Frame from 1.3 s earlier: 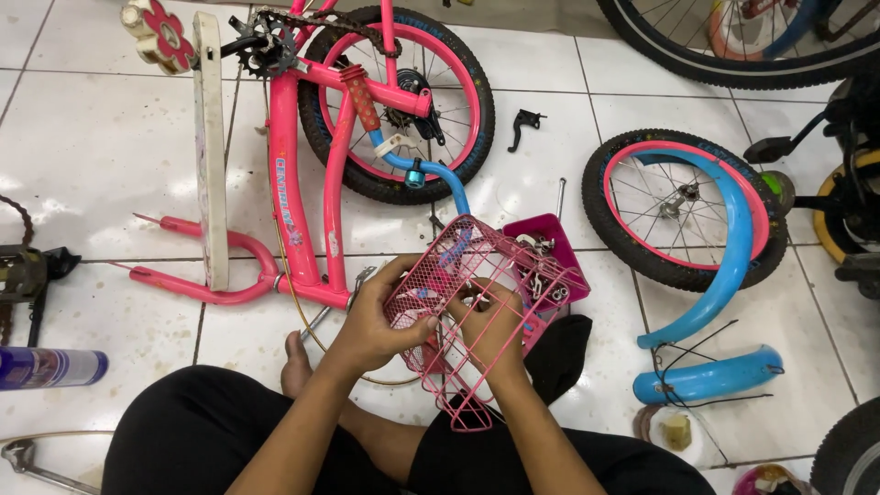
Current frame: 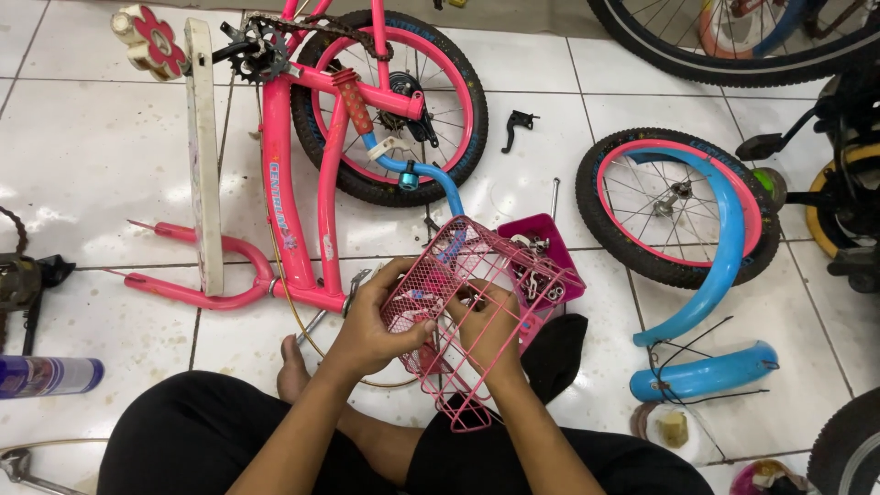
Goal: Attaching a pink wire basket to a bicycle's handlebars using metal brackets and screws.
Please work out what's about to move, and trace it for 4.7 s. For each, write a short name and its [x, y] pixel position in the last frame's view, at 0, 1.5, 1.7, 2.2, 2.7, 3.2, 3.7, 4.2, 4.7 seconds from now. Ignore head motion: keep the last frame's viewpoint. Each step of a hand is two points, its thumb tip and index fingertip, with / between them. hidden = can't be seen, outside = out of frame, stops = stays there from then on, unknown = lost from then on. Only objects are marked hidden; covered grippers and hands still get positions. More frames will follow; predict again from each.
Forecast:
pink wire basket: [470, 313] [436, 344] [440, 340] [448, 331] [448, 328] [451, 322] [451, 322] [452, 323] [448, 316]
left hand: [432, 328]/[429, 268] [432, 292]/[398, 334] [427, 288]/[405, 326] [420, 277]/[398, 295] [420, 277]/[399, 290] [421, 277]/[403, 282] [419, 280]/[404, 281] [418, 278]/[404, 283] [441, 301]/[411, 294]
right hand: [479, 319]/[480, 320] [425, 317]/[428, 321] [428, 318]/[430, 322] [433, 313]/[433, 319] [431, 308]/[428, 314] [429, 304]/[429, 307] [427, 308]/[428, 311] [435, 307]/[434, 311] [450, 307]/[439, 302]

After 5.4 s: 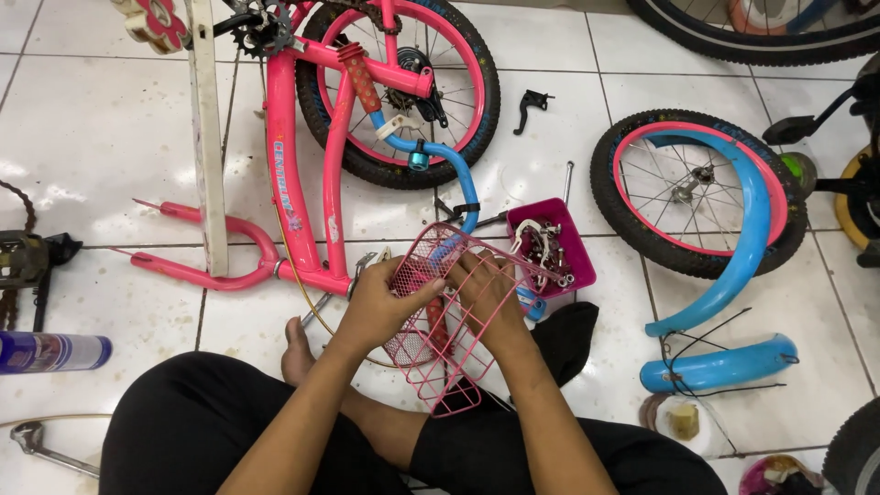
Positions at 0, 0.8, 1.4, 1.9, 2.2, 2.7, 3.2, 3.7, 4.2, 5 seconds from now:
small metal wrench: hidden [466, 268] [460, 277] [462, 283] [471, 283] [470, 285] [463, 294] [478, 281] [462, 280] [455, 280]
left hand: [440, 283]/[424, 292] [437, 280]/[421, 288] [446, 290]/[430, 292] [448, 293]/[430, 296] [446, 289]/[429, 293] [424, 270]/[412, 285] [426, 270]/[412, 288] [424, 265]/[411, 281] [421, 267]/[411, 276] [429, 277]/[421, 279]
right hand: [445, 280]/[449, 280] [460, 272]/[477, 256] [462, 270]/[474, 263] [472, 273]/[484, 279] [473, 276]/[486, 284] [452, 286]/[468, 283] [443, 289]/[450, 287] [458, 280]/[472, 263] [445, 280]/[448, 278] [424, 284]/[433, 286]

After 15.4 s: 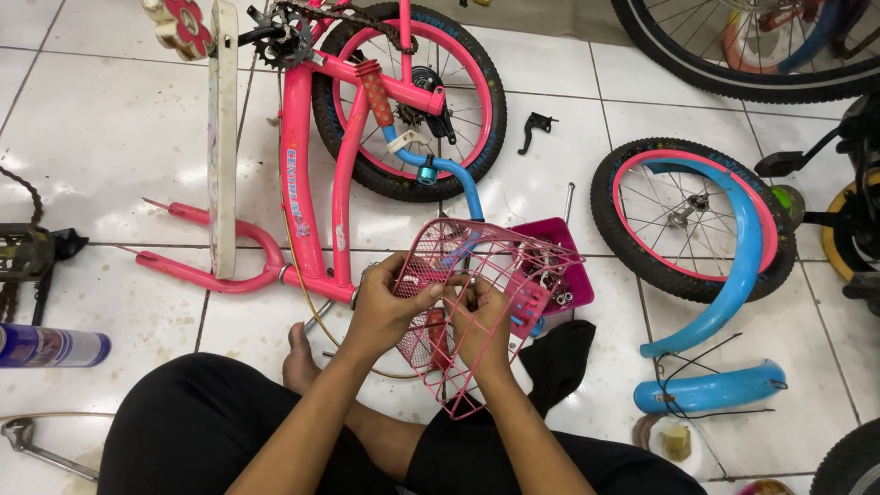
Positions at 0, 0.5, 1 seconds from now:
left hand: [440, 288]/[429, 270] [448, 298]/[433, 274] [428, 270]/[428, 278]

